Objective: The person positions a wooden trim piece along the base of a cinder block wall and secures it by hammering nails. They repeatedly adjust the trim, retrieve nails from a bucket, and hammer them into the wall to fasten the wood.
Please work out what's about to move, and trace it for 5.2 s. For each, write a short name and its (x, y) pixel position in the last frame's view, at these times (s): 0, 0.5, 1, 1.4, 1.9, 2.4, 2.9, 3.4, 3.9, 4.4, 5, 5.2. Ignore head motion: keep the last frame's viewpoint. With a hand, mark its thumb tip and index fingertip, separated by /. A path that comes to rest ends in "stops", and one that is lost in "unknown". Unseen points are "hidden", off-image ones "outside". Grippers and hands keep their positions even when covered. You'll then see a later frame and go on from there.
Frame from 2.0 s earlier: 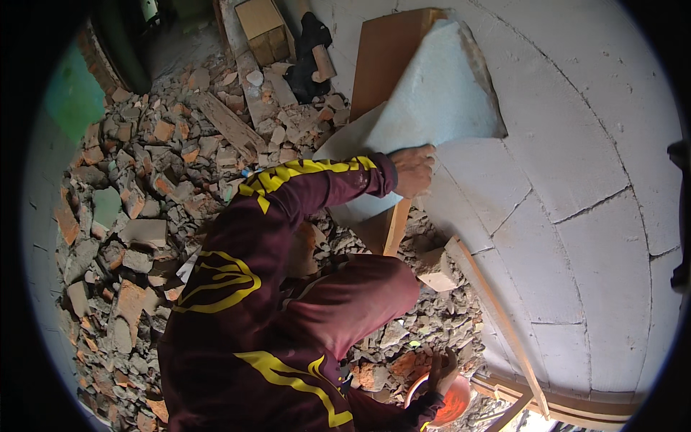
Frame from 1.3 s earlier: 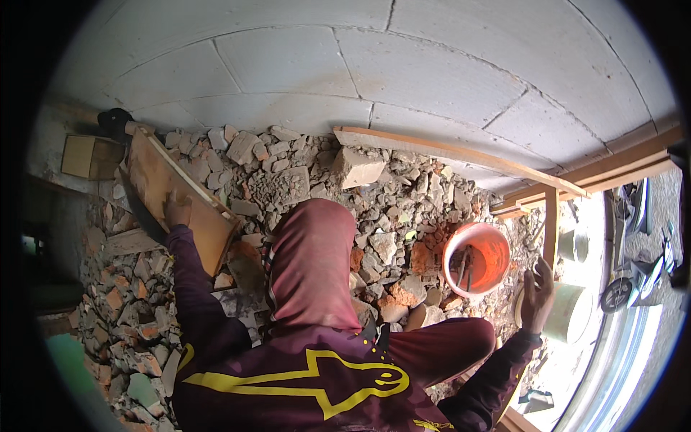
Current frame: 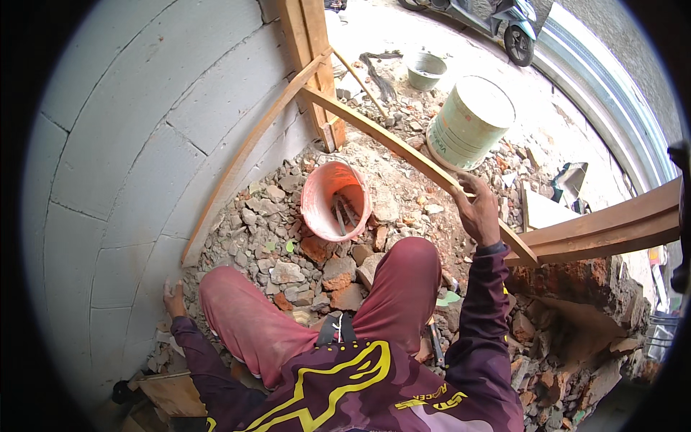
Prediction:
white block fragment: (198, 306) (192, 327) (187, 345) stops
small gray bucket of nails: (425, 71) (425, 71) (425, 71) (425, 71) (425, 71) (425, 71) (426, 67) (422, 86) (417, 84) (413, 147) stops
left hand: (179, 284)/(169, 282) (128, 215)/(126, 192) (187, 112)/(192, 104) (357, 103)/(353, 102) stops
right hand: (455, 189)/(461, 175) (448, 182)/(450, 182) (447, 185)/(450, 186) (449, 187)/(453, 190) (450, 190)/(450, 192) (415, 109)/(420, 102) (420, 87)/(419, 84) (415, 103)/(414, 100) (417, 106)/(415, 101) (425, 186)/(421, 183) (405, 162)/(407, 161) (413, 155)/(413, 156)

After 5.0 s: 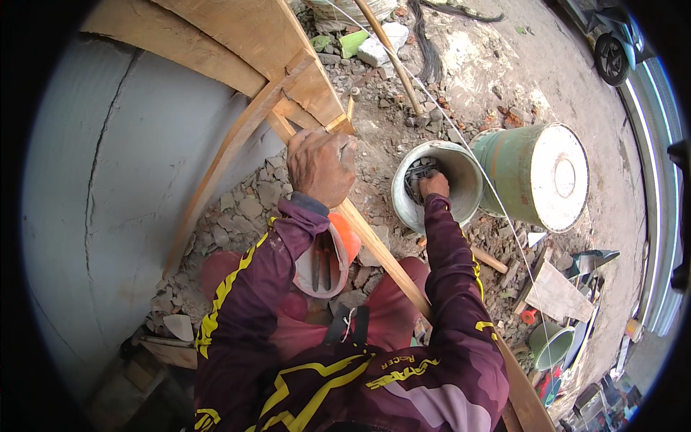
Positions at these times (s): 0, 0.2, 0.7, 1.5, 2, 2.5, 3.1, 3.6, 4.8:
claw hammer with orange and black handle: (383, 377) (383, 377) (383, 377) (383, 377) (382, 378) (380, 379) outside outside (184, 377)
long wooden trim strip: (221, 160) (221, 160) (221, 160) (221, 160) (221, 160) (221, 160) (221, 160) (221, 160) (204, 165)
metal nail: hidden (435, 179) (429, 281) hidden hidden hidden hidden hidden hidden
left hand: (352, 145)/(348, 143) (356, 145)/(351, 144) (357, 156)/(366, 139) (213, 287)/(223, 247) (384, 385)/(395, 377) (224, 405)/(225, 394) (110, 345)/(114, 332) (105, 338)/(105, 328) (190, 270)/(190, 260)
right hand: (425, 178)/(428, 175) (436, 179)/(436, 177) (420, 304)/(424, 280) (392, 359)/(400, 352) (390, 358)/(399, 345) (370, 402)/(376, 396) outside outside (168, 383)/(171, 376)

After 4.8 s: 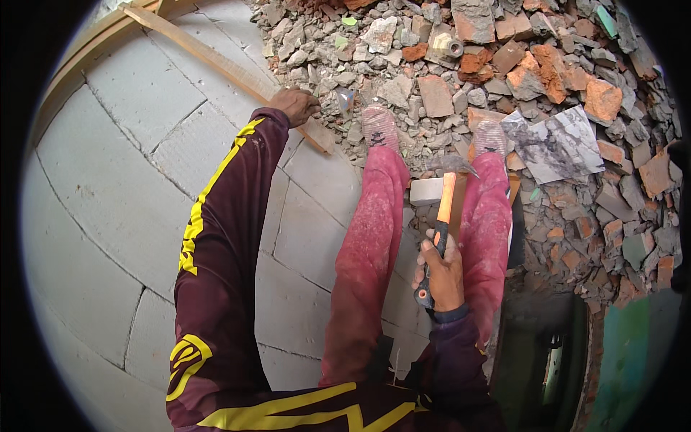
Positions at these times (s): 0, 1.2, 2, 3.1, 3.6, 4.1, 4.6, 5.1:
claw hammer with orange and black handle: (444, 214) (406, 209) (330, 194) (342, 183) (339, 193) (332, 191) (342, 195) (334, 196)
long wooden trim strip: (229, 72) (221, 86) stops
left hand: (318, 108)/(313, 107) (316, 148)/(313, 146) (317, 152)/(310, 151) (317, 154)/(310, 153) (318, 161)/(312, 158) (313, 163)/(311, 163) (313, 162)/(311, 161) (320, 162)/(315, 152)
right hand: (426, 245)/(429, 235) (389, 247)/(400, 233) (315, 222)/(329, 218) (325, 213)/(339, 209) (325, 224)/(337, 223) (321, 220)/(332, 220) (325, 221)/(336, 223) (320, 224)/(331, 224)

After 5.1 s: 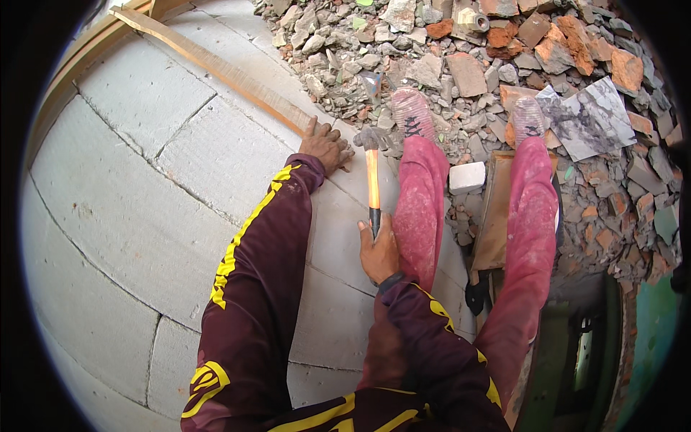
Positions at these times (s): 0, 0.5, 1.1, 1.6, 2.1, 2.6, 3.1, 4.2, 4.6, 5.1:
claw hammer with orange and black handle: (374, 190) (371, 184) (390, 181) (370, 190) (377, 187) (372, 190) (374, 183) (372, 187) (385, 186) (431, 116)
left hand: (351, 154)/(343, 144) (349, 152)/(344, 145) (347, 160)/(341, 142) (337, 160)/(335, 133) (343, 156)/(336, 134) (338, 153)/(343, 146) (334, 161)/(349, 148) (333, 160)/(352, 145) (344, 169)/(352, 146) (353, 155)/(344, 143)
right hand: (361, 222)/(373, 222) (366, 214)/(379, 213) (376, 215)/(389, 214) (363, 224)/(375, 224) (368, 221)/(379, 219) (363, 225)/(376, 221) (364, 218)/(377, 217) (362, 223)/(377, 219) (374, 218)/(384, 219) (434, 150)/(450, 132)

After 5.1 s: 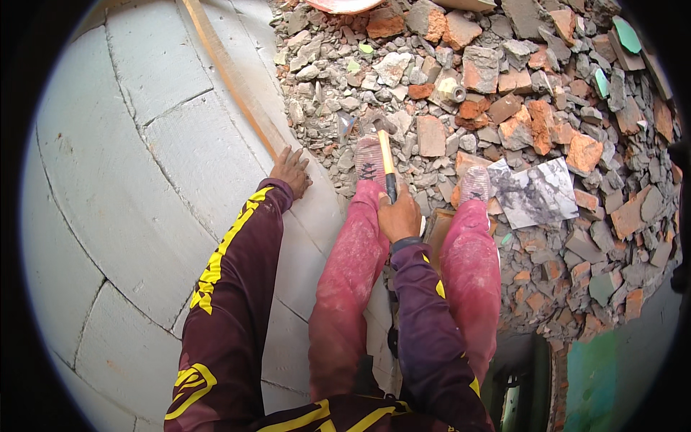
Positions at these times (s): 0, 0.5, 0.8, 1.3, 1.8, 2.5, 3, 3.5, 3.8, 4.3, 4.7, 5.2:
claw hammer with orange and black handle: (389, 166) (411, 139) (402, 117) stops
long wooden trim strip: (232, 78) (231, 82) (229, 78) (242, 91) (226, 69) (239, 88) (236, 83) (239, 87) stops
metal nail: hidden hidden hidden (300, 173) (299, 175) (299, 177) (302, 165) (305, 153) (305, 171) (304, 172) (301, 171) hidden
left hand: (310, 184)/(304, 172) (307, 179)/(304, 170) (317, 172)/(301, 146) (292, 145)/(283, 131) (290, 166)/(295, 151) (294, 162)/(295, 150) (293, 164)/(294, 152) (291, 162)/(294, 152) (293, 161)/(295, 152) (292, 168)/(296, 159) (293, 173)/(295, 159) (293, 174)/(296, 157)
right hand: (384, 196)/(401, 184) (406, 169)/(421, 153) (392, 145)/(404, 135) (309, 178)/(305, 172) (303, 181)/(308, 175) (308, 181)/(311, 176) (304, 180)/(309, 176) (305, 158)/(310, 156) (310, 172)/(315, 167) (311, 178)/(310, 171) (308, 177)/(309, 172) (356, 136)/(369, 121)

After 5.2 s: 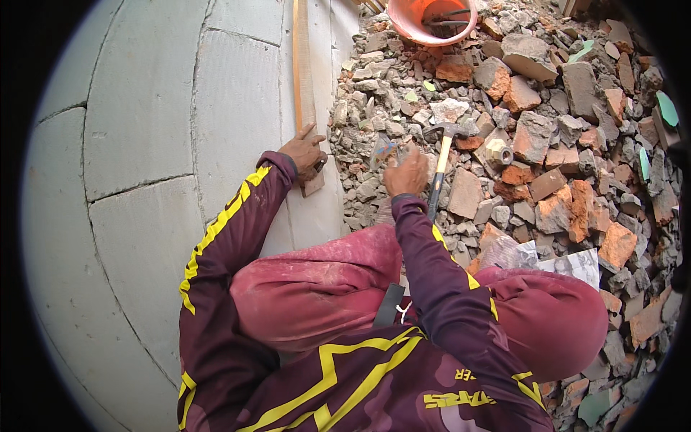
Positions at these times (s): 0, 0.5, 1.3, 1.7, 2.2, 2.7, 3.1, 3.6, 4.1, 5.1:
claw hammer with orange and black handle: (441, 167) (449, 163) (358, 201) (361, 201) (365, 195) (376, 172) (344, 163) (343, 159) (325, 51) (376, 175)
long wooden trim strip: (303, 67) (304, 68) (305, 73) (304, 51) (303, 60) (300, 42) (300, 48) (292, 44) (306, 52) (303, 75)
right hand: (389, 164)/(408, 154) (440, 165)/(451, 168) (360, 217)/(369, 213) (362, 215)/(370, 213) (361, 213)/(373, 213) (363, 189)/(373, 184) (324, 173)/(335, 172) (325, 166)/(334, 162) (334, 86)/(354, 79) (375, 196)/(379, 189)

